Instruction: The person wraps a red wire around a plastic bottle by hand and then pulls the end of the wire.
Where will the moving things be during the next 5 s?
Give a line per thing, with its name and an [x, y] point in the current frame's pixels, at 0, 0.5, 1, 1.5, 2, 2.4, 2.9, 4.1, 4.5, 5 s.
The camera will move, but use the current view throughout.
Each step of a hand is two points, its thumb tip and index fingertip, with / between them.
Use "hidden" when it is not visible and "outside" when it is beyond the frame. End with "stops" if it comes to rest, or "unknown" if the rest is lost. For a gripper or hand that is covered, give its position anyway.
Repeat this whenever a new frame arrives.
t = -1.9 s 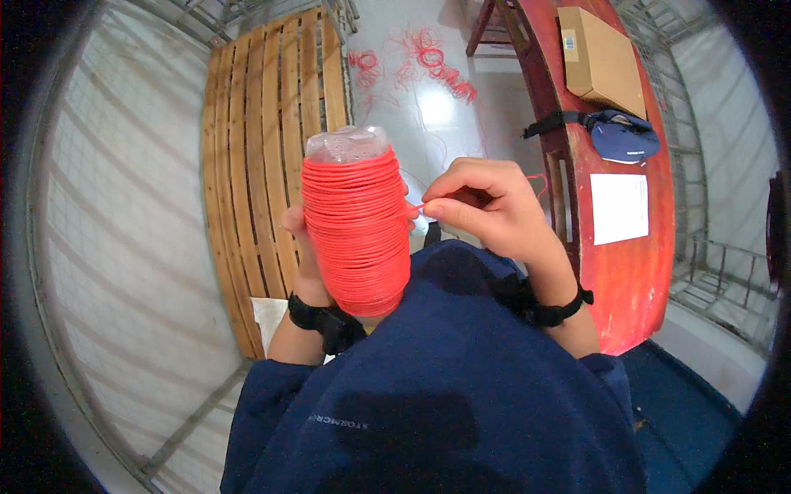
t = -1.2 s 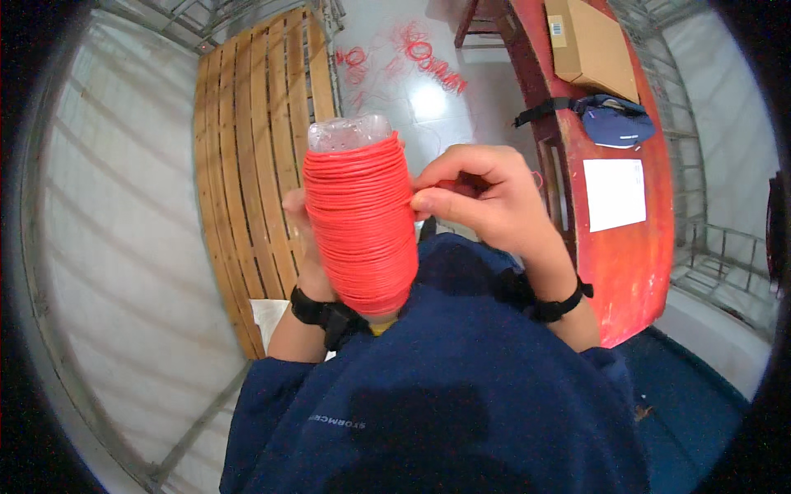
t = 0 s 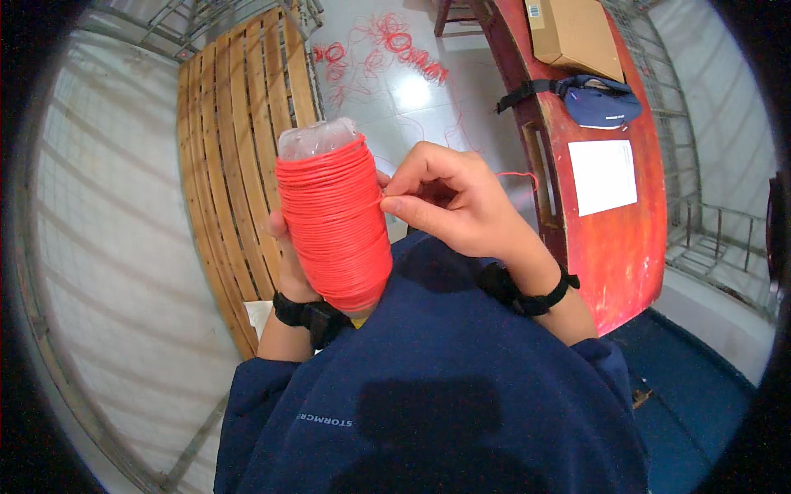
clear plastic bottle: [335, 217] [333, 224] [329, 231] [330, 220] [309, 220] [288, 204] [318, 233] [357, 241] [368, 225] [397, 168]
red wire: [340, 222] [338, 229] [332, 240] [331, 226] [323, 258] [311, 235] [353, 288] [362, 251] [370, 227] [407, 148]
left hand: [255, 216]/[352, 157] [246, 238]/[353, 161] [253, 241]/[351, 172] [267, 237]/[333, 171] [282, 286]/[312, 150] [293, 270]/[282, 157] [320, 304]/[321, 156] [241, 235]/[388, 148] [268, 204]/[379, 158] [344, 127]/[400, 118]
right hand: [390, 206]/[396, 199] [403, 217]/[384, 201] [394, 231]/[378, 222] [395, 220]/[385, 209] [385, 247]/[374, 236] [388, 230]/[369, 222] [412, 284]/[389, 281] [446, 223]/[430, 218] [437, 204]/[418, 194] [459, 142]/[443, 126]

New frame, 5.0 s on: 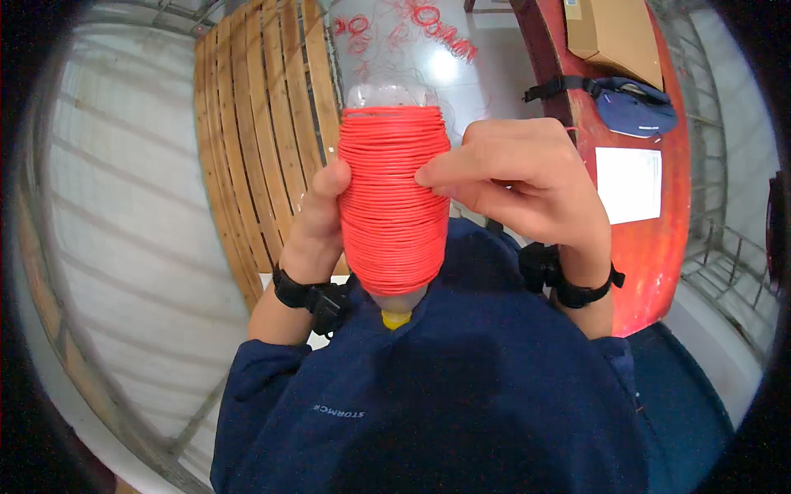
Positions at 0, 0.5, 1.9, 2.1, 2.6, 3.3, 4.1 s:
clear plastic bottle: [394, 200] [479, 63] [537, 156] [564, 235] [576, 385] [598, 406] [614, 387]
red wire: [397, 198] [506, 38] [587, 231] [591, 341] [574, 414] [599, 413] [620, 429]
left hand: [331, 164]/[404, 135] [456, 5]/[480, 32] [572, 127]/[557, 151] [611, 220]/[582, 225] [602, 394]/[577, 380] [613, 413]/[590, 408] [635, 387]/[619, 376]
right hand: [458, 190]/[440, 174] [544, 57]/[538, 34] [586, 242]/[596, 233] [589, 347]/[597, 338] [564, 417]/[573, 416] [585, 424]/[589, 421] [617, 430]/[621, 425]

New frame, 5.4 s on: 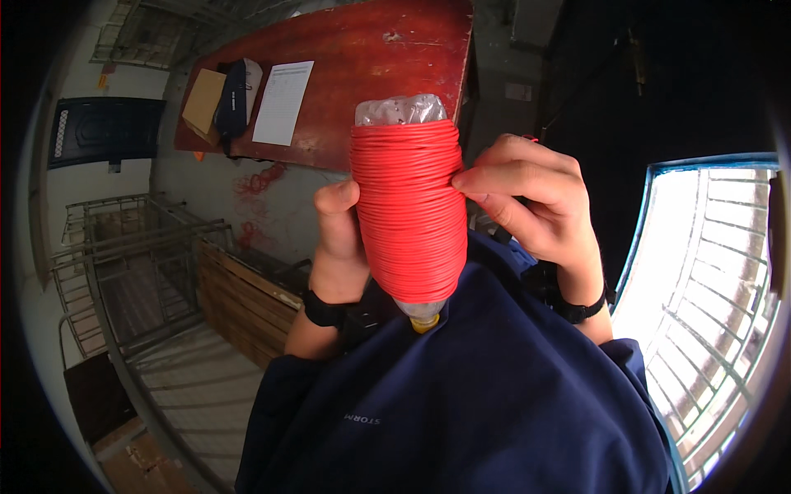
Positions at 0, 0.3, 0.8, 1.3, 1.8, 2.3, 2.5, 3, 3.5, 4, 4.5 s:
clear plastic bottle: [409, 207] [415, 217] [403, 226] [395, 228] [379, 229] [368, 226] [366, 239] [360, 250] [368, 263] [363, 259] [359, 265]
red wire: [413, 209] [419, 219] [405, 232] [398, 235] [383, 234] [372, 228] [371, 242] [366, 255] [370, 268] [362, 266] [359, 271]
left hand: [342, 182]/[422, 151] [348, 193]/[429, 158] [321, 210]/[414, 164] [305, 204]/[401, 172] [276, 210]/[379, 170] [302, 188]/[388, 132] [280, 228]/[385, 128] [266, 249]/[407, 138] [291, 266]/[394, 178] [264, 256]/[381, 178] [265, 262]/[382, 180]
right hand: [480, 196]/[462, 182] [483, 204]/[466, 190] [472, 217]/[457, 203] [465, 215]/[455, 203] [451, 214]/[446, 201] [468, 185]/[462, 175] [482, 209]/[481, 195] [456, 221]/[454, 206] [448, 239]/[452, 234] [437, 235]/[426, 229] [434, 246]/[413, 234]

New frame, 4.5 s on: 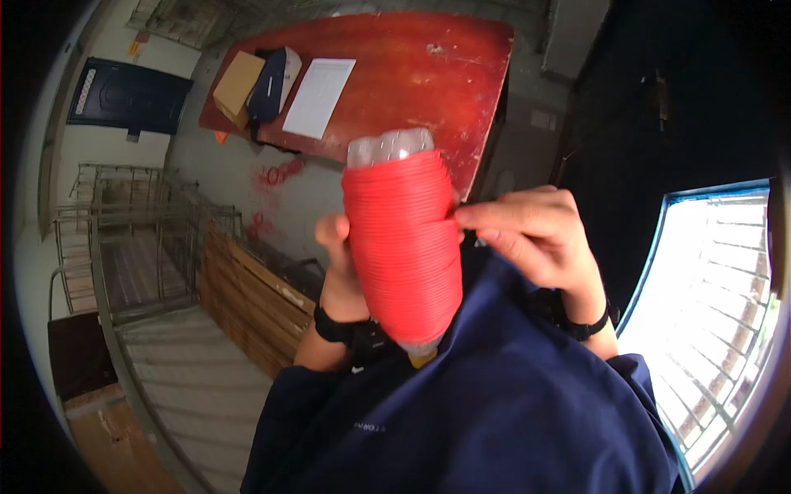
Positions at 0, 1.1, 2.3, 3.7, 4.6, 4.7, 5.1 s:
clear plastic bottle: [403, 243] [422, 240] [426, 248] [431, 231] [431, 229] [427, 232] [417, 236]
red wire: [407, 246] [432, 241] [434, 250] [441, 236] [437, 234] [439, 234] [427, 238]
left hand: [315, 220]/[430, 170] [350, 190]/[444, 186] [339, 207]/[446, 188] [321, 207]/[444, 130] [360, 223]/[441, 142] [366, 208]/[423, 154] [351, 208]/[428, 153]
right hand: [482, 230]/[465, 215] [491, 234]/[475, 219] [495, 246]/[484, 238] [506, 216]/[496, 208] [492, 220]/[487, 206] [494, 217]/[489, 203] [489, 234]/[478, 222]

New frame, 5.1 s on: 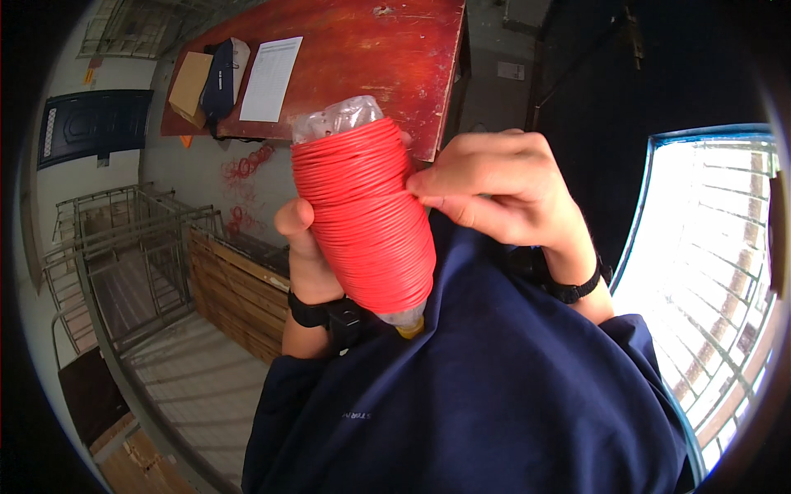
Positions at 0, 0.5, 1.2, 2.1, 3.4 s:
left hand: [276, 198]/[369, 117] [294, 229]/[365, 125] [305, 212]/[371, 152] [283, 214]/[354, 144] [296, 216]/[365, 139]
right hand: [441, 201]/[425, 189] [439, 213]/[413, 200] [451, 195]/[413, 193] [434, 194]/[397, 189] [431, 200]/[400, 196]

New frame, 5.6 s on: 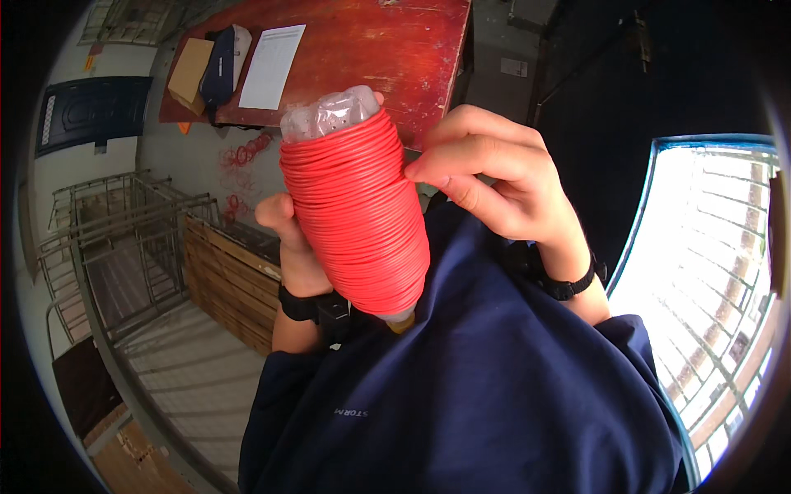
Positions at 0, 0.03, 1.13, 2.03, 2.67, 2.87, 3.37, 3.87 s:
clear plastic bottle: [356, 206] [356, 206] [367, 205] [363, 210] [361, 215] [361, 217] [355, 222] [363, 208]
red wire: [360, 212] [360, 213] [371, 210] [367, 220] [366, 237] [367, 245] [365, 253] [368, 229]
left hand: [260, 190]/[356, 113] [261, 189]/[357, 107] [271, 172]/[373, 139] [253, 196]/[363, 118] [253, 230]/[373, 114] [255, 247]/[384, 108] [257, 273]/[386, 91] [276, 249]/[374, 113]
right hand: [435, 184]/[420, 170] [435, 186]/[418, 173] [438, 190]/[421, 181] [456, 211]/[423, 211] [442, 227]/[456, 208] [443, 234]/[454, 211] [434, 223]/[452, 190] [436, 204]/[463, 162]

